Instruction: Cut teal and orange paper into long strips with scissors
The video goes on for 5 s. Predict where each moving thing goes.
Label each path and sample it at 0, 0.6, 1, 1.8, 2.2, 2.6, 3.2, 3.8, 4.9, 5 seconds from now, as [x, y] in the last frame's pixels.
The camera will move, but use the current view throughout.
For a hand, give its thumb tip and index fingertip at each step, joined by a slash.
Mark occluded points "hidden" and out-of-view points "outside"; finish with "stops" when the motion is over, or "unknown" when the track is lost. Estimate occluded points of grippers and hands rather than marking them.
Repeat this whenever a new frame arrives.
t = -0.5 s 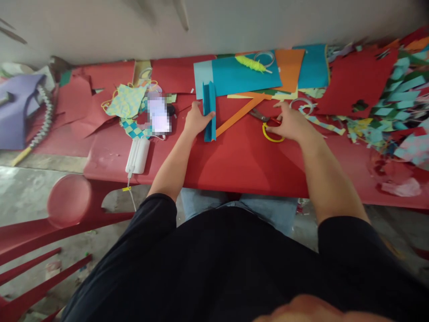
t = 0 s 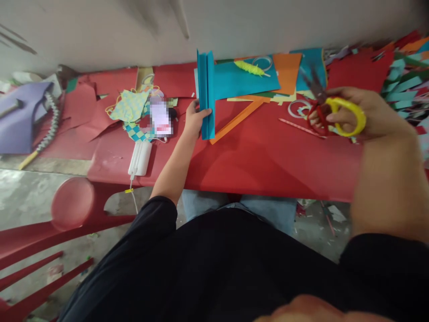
accordion-folded teal paper: [206, 95] [234, 100] [234, 102] [250, 109] [243, 102] [231, 95] [243, 80] [208, 76] [211, 74] [212, 75]
scissors with yellow and red handles: [326, 103] [258, 114] [257, 116] [255, 117] [261, 113] [259, 118] [266, 114] [252, 121] [243, 134] [244, 134]
left hand: [212, 108]/[205, 101] [244, 117]/[232, 110] [245, 118]/[233, 106] [248, 136]/[251, 126] [242, 128]/[243, 117] [236, 119]/[234, 107] [247, 125]/[245, 122] [229, 105]/[224, 105] [230, 107]/[221, 100] [232, 109]/[223, 101]
right hand: [319, 120]/[314, 100] [244, 124]/[248, 117] [245, 128]/[250, 117] [250, 124]/[256, 114] [254, 121]/[259, 115] [247, 128]/[255, 119] [252, 121]/[262, 114] [256, 124]/[247, 124] [244, 138]/[236, 139] [244, 139]/[236, 139]

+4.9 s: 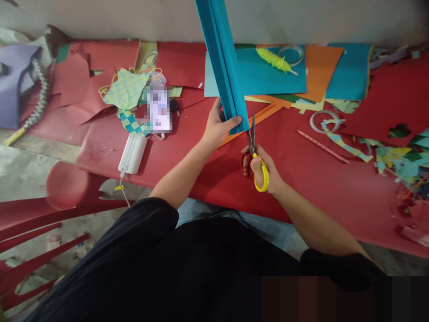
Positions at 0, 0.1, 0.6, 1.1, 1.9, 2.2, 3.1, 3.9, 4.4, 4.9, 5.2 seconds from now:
accordion-folded teal paper: [225, 67] [226, 67] [229, 70] [232, 77] [231, 85] [231, 84] [216, 75] [202, 132] stops
scissors with yellow and red handles: [253, 152] [254, 152] [254, 152] [254, 151] [252, 151] [252, 152] [253, 153] [269, 147] [270, 147] [265, 147] [262, 147]
left hand: [242, 115]/[233, 101] [244, 117]/[235, 102] [245, 121]/[236, 104] [246, 123]/[239, 108] [241, 124]/[237, 111] [242, 123]/[234, 113] [233, 112]/[226, 104] [176, 141]/[166, 130] [170, 137]/[162, 128] [165, 132]/[155, 118] [159, 137]/[156, 130]
right hand: [253, 158]/[243, 154] [253, 159]/[243, 154] [252, 158]/[243, 153] [253, 155]/[244, 153] [251, 156]/[242, 153] [251, 156]/[242, 154] [255, 158]/[243, 154] [276, 150]/[257, 147] [274, 151]/[258, 147] [266, 149]/[253, 147] [263, 150]/[252, 148]

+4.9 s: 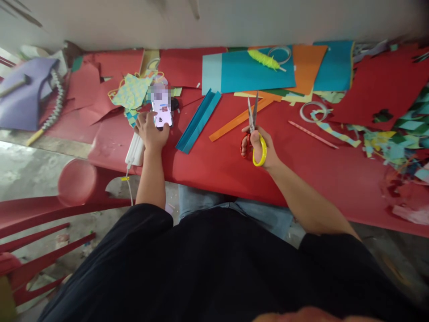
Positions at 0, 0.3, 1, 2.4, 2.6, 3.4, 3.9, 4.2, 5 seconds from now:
left hand: [167, 127]/[158, 114] [162, 131]/[159, 125] [161, 130]/[157, 122] [166, 130]/[159, 116] [174, 121]/[166, 110] [168, 125]/[165, 109] [158, 126]/[153, 115] [167, 125]/[155, 110] [175, 121]/[163, 108]

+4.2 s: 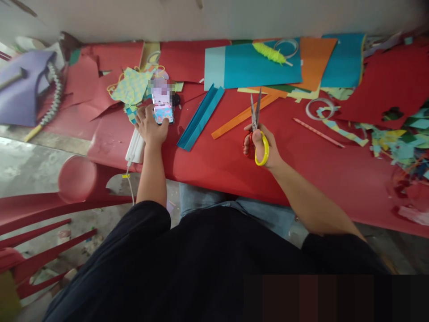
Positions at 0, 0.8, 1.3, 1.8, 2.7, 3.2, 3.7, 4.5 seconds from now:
accordion-folded teal paper: [201, 116] [201, 116] [201, 116] [201, 116] [201, 116] [212, 113] [242, 39] [208, 64]
scissors with yellow and red handles: [256, 128] [255, 127] [255, 127] [255, 127] [256, 130] [256, 128] [260, 124] [246, 137]
left hand: [168, 121]/[155, 106] [176, 117]/[164, 103] [177, 114]/[165, 103] [172, 118]/[160, 103] [168, 124]/[169, 121] [190, 124]/[190, 119] [248, 85]/[241, 81] [226, 91]/[218, 84]
right hand: [255, 130]/[247, 131] [254, 128]/[246, 131] [254, 129]/[247, 131] [254, 128]/[247, 132] [253, 132]/[246, 132] [253, 131]/[247, 132] [256, 131]/[251, 127] [249, 136]/[236, 143]

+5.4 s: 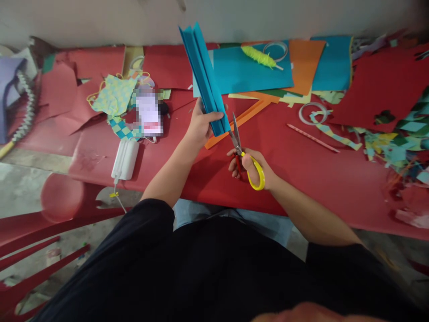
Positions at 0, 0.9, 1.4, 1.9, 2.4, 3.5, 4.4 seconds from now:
accordion-folded teal paper: [206, 82] [214, 88] [212, 86] [215, 78] [220, 77] [220, 87] [220, 89]
left hand: [224, 113]/[215, 98] [235, 124]/[223, 102] [235, 123]/[223, 101] [233, 126]/[224, 102] [238, 129]/[229, 106] [236, 120]/[227, 111] [233, 113]/[230, 114]
right hand: [242, 154]/[230, 157] [249, 149]/[237, 153] [244, 151]/[237, 154] [247, 160]/[234, 155] [248, 151]/[237, 155] [255, 159]/[235, 157] [236, 156]/[233, 157]

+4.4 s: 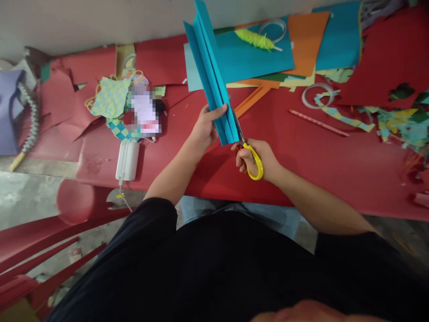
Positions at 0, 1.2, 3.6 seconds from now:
accordion-folded teal paper: [214, 79] [212, 80] [223, 97]
left hand: [229, 103]/[226, 105] [237, 113]/[231, 111] [234, 108]/[235, 113]
right hand: [234, 148]/[233, 150] [249, 146]/[248, 116] [243, 155]/[239, 123]

